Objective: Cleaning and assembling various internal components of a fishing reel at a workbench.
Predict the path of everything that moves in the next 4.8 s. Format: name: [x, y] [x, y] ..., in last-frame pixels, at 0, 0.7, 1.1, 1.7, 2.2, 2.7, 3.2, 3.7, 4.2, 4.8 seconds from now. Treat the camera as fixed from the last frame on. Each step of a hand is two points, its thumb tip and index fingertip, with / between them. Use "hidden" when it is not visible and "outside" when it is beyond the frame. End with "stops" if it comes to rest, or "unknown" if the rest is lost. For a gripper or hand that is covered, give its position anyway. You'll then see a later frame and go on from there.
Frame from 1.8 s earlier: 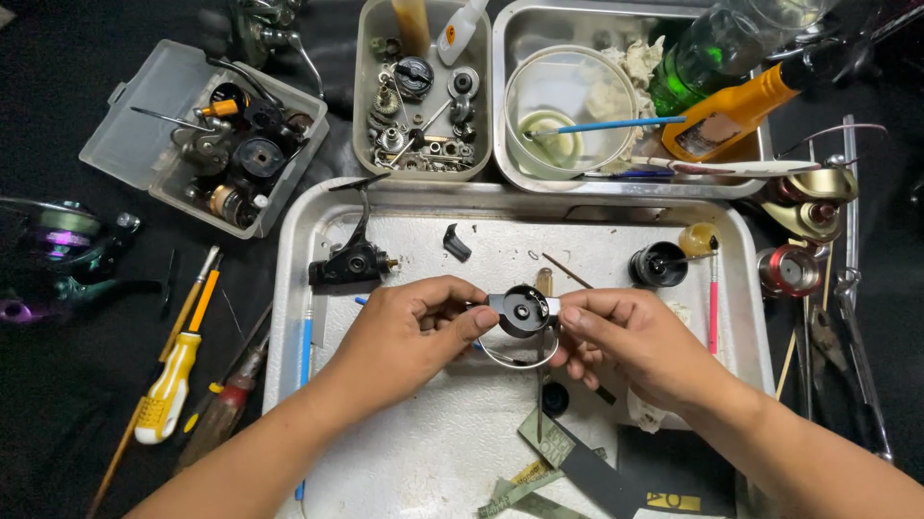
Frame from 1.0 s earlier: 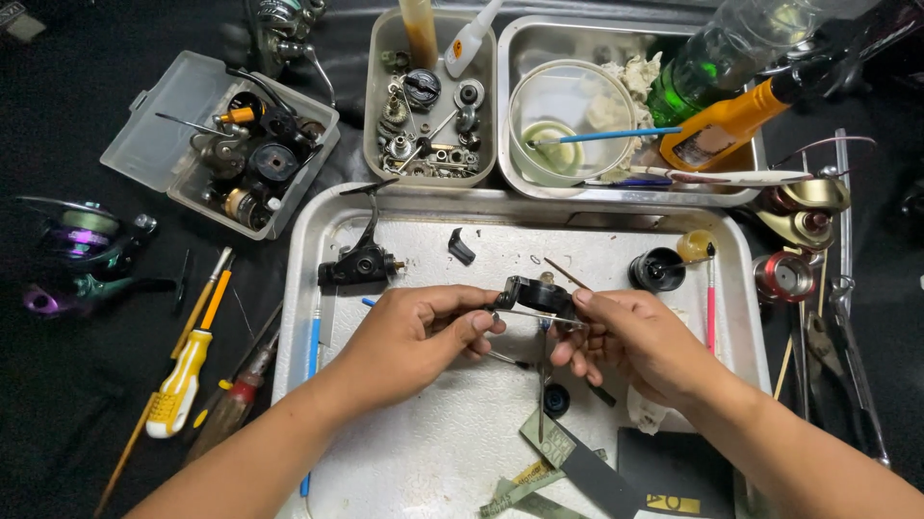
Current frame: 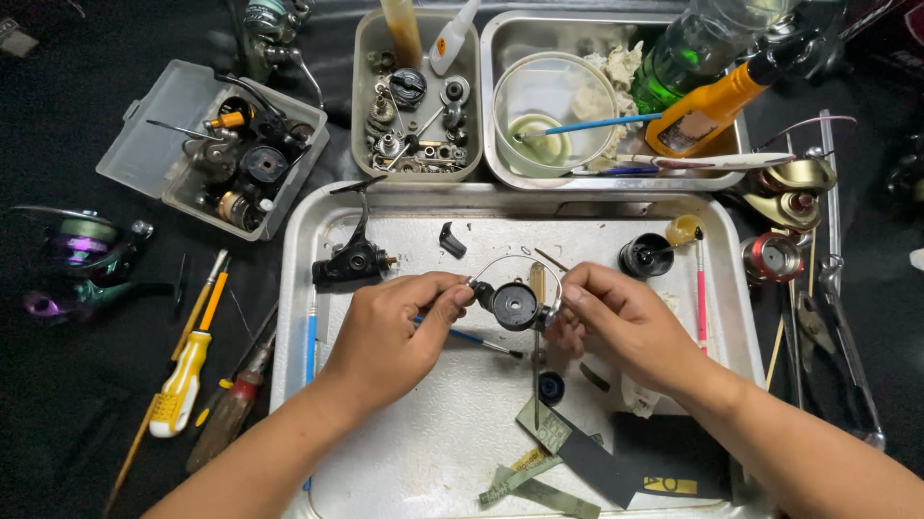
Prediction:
black reel rotor with wire bail: [514, 304] [517, 313] [515, 312] [517, 304] [520, 308] [519, 299] [515, 299] [516, 301] [514, 341] [504, 255]
left hand: [464, 286]/[475, 294] [483, 313]/[483, 292] [482, 316]/[482, 290] [474, 311]/[473, 285] [474, 314]/[474, 290] [476, 315]/[477, 289] [479, 318]/[473, 287] [473, 326]/[471, 295] [499, 340]/[519, 264] [518, 257]/[529, 226]
right hand: [568, 293]/[551, 312] [552, 319]/[526, 301] [548, 318]/[524, 298] [548, 334]/[551, 285] [545, 334]/[549, 284] [549, 325]/[551, 273] [549, 325]/[544, 273] [544, 326]/[538, 280] [553, 330]/[527, 326] [616, 374]/[584, 329]

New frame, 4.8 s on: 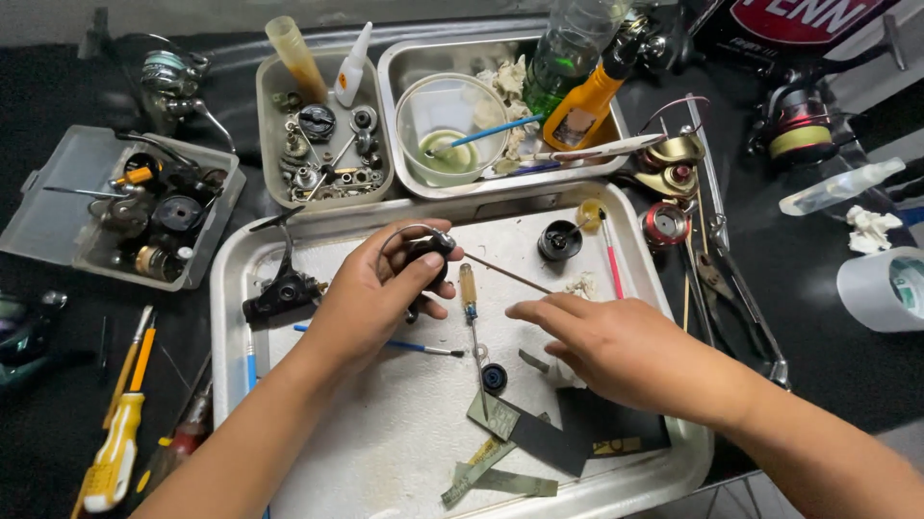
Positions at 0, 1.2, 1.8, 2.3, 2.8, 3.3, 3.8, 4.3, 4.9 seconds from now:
black reel rotor with wire bail: [426, 259] [416, 274] [446, 310] [440, 296] [442, 297] [445, 300] [441, 291] [429, 281] [445, 297]
long bamboo skewer with darkened tip: [527, 284] [526, 236] [726, 248] [642, 271] [633, 303] [633, 312] [622, 346] [640, 286] [614, 317]
crumpled stained white tissue: [569, 375] [554, 324] [533, 379] stops
left hand: [437, 258]/[446, 229] [425, 273]/[431, 234] [456, 301]/[460, 275] [463, 327]/[444, 265] [463, 328]/[445, 268] [467, 330]/[449, 270] [463, 311]/[441, 262] [452, 298]/[426, 250] [466, 314]/[446, 268]
right hand: [550, 350]/[513, 315] [546, 258]/[542, 243] [673, 222]/[695, 198] [568, 287]/[584, 272] [533, 309]/[545, 296] [526, 314]/[533, 302] [545, 323]/[555, 315] [556, 291]/[571, 283] [520, 306]/[515, 299]

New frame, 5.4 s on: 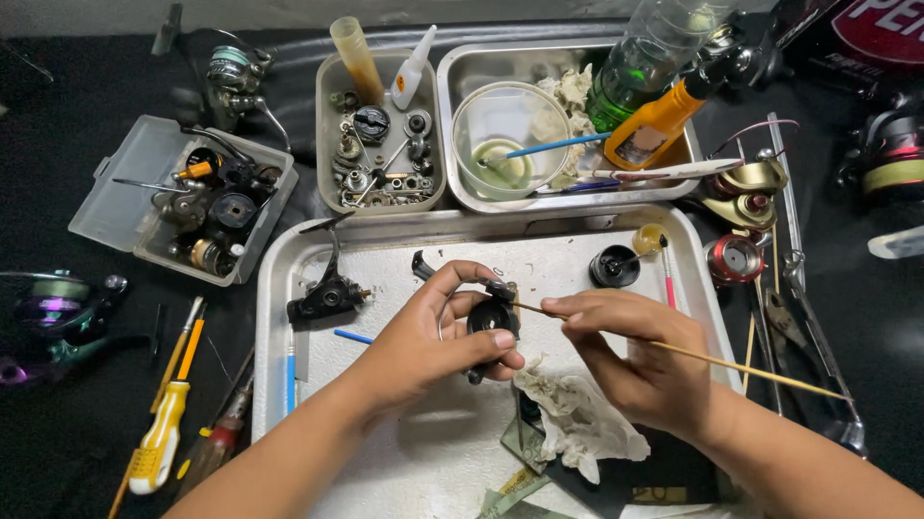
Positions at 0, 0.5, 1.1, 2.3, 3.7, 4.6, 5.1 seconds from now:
black reel rotor with wire bail: [491, 321] [485, 311] [482, 294] [493, 305] stops
long bamboo skewer with darkened tip: [679, 350] [693, 336] [688, 305] [708, 314] [621, 267] [666, 277] [675, 319]
left hand: [507, 341]/[496, 288] [505, 337]/[486, 279] [458, 297]/[489, 247] [503, 379]/[498, 263] [528, 378]/[505, 282] [529, 371]/[514, 273] [526, 370]/[517, 276]
right hand: [570, 334]/[567, 324] [585, 324]/[588, 317] [593, 301]/[580, 288] [617, 328]/[602, 318] [580, 296]/[571, 298] [589, 308]/[582, 305] [598, 334]/[590, 324]

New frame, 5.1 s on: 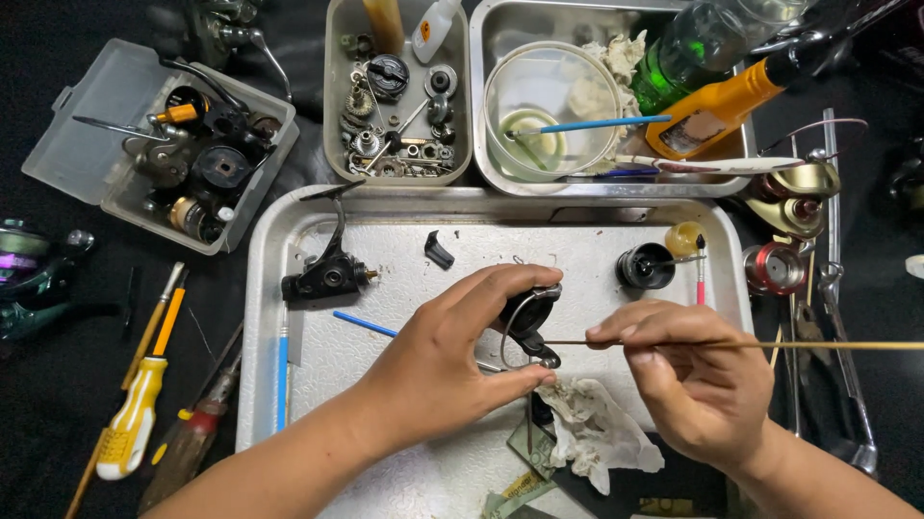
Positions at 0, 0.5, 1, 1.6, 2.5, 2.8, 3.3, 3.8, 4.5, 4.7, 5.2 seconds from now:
black reel rotor with wire bail: [525, 314] [528, 315] [528, 315] [519, 306] [519, 307] [517, 301] [518, 302] [518, 298] [500, 257] [482, 242] [473, 235]
long bamboo skewer with darkened tip: [733, 345] [737, 371] [743, 398] [737, 415] [732, 394] [740, 360] [746, 393] [757, 343] [740, 272] [740, 281] [626, 300]
left hand: [554, 382]/[557, 278] [550, 383]/[555, 282] [552, 387]/[555, 283] [553, 381]/[539, 263] [556, 382]/[543, 265] [553, 373]/[540, 260] [553, 373]/[541, 260] [556, 371]/[534, 258] [500, 315]/[481, 195] [483, 298]/[457, 180] [476, 291]/[441, 169]
right hand: [639, 349]/[630, 337] [618, 357]/[605, 349] [620, 377]/[608, 369] [603, 377]/[595, 366] [619, 364]/[607, 356] [621, 329]/[613, 326] [602, 364]/[593, 353] [617, 319]/[619, 310] [636, 296]/[623, 274] [632, 315]/[598, 316] [589, 369]/[586, 382]

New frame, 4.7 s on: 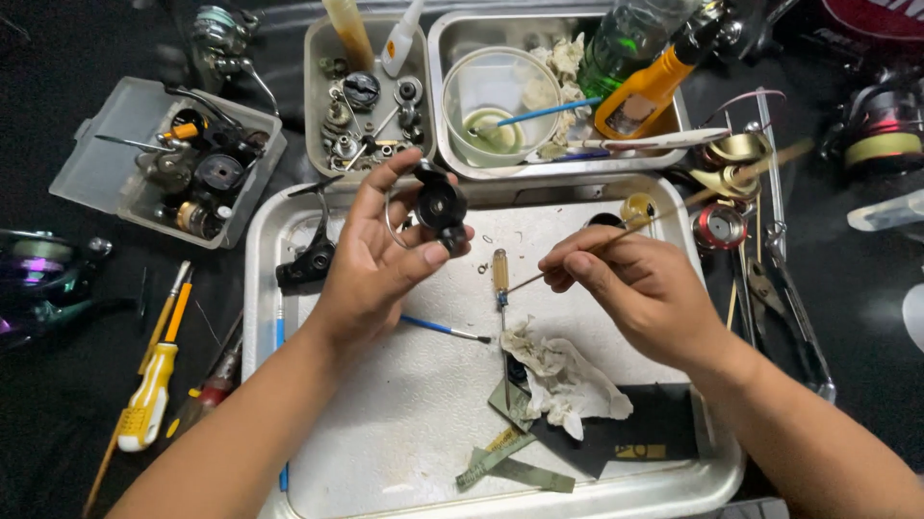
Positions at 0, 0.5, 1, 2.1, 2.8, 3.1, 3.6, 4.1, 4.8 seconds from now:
black reel rotor with wire bail: [439, 208] [430, 202] [425, 199] [452, 217] [456, 217] [465, 226] [484, 247] [486, 250] [491, 250]
long bamboo skewer with darkened tip: [657, 219] [579, 258] [575, 132] [585, 170] [585, 117] [661, 119] [720, 125] [700, 139] [675, 167]
crumpled stained white tissue: [563, 378] [573, 384] [560, 304] [520, 292] [540, 312] [524, 319] stops
left hand: [440, 252]/[416, 160] [433, 245]/[400, 151] [424, 245]/[397, 150] [438, 258]/[436, 165] [438, 256]/[436, 165] [442, 263]/[453, 174] [461, 294]/[471, 195] [461, 299]/[479, 196] [454, 294]/[483, 199]
right hand: [572, 259]/[548, 267] [552, 322]/[552, 336] [557, 212]/[545, 222] [524, 262]/[510, 261] [547, 222]/[542, 226] [568, 217]/[557, 213] [568, 229]/[545, 215] [556, 237]/[542, 223] [536, 260]/[525, 246]

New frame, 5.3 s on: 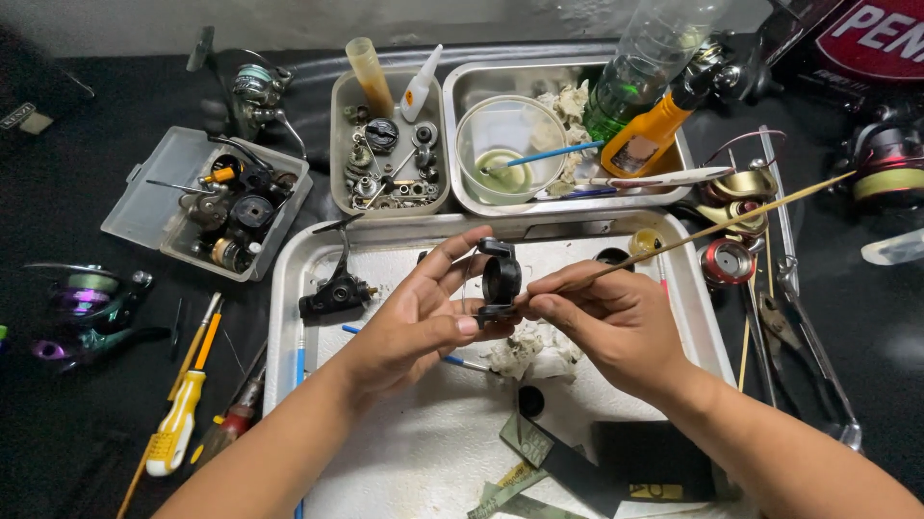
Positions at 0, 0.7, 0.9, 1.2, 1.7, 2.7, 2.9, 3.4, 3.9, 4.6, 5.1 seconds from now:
black reel rotor with wire bail: [500, 280] [502, 273] [496, 271] [489, 272] [487, 275] [483, 275] [486, 277] [483, 272] [501, 295] [512, 306] [508, 305]
long bamboo skewer with darkened tip: [683, 239] [692, 272] [701, 284] [698, 275] [700, 303] [698, 321] [702, 312] [697, 295] [716, 275] [721, 285] [712, 306]
left hand: [478, 327]/[490, 232] [488, 338]/[481, 227] [493, 340]/[479, 226] [503, 347]/[477, 232] [507, 351]/[482, 240] [507, 349]/[481, 239] [509, 349]/[487, 247] [505, 341]/[482, 242] [506, 367]/[492, 240] [503, 370]/[503, 242] [482, 344]/[510, 252]
right hand: [538, 304]/[532, 293] [537, 315]/[533, 302] [533, 315]/[530, 303] [545, 309]/[539, 298] [532, 325]/[525, 316] [542, 326]/[538, 318] [546, 326]/[540, 319] [545, 318]/[544, 308] [566, 278]/[561, 272] [558, 285]/[560, 274] [552, 291]/[561, 283]

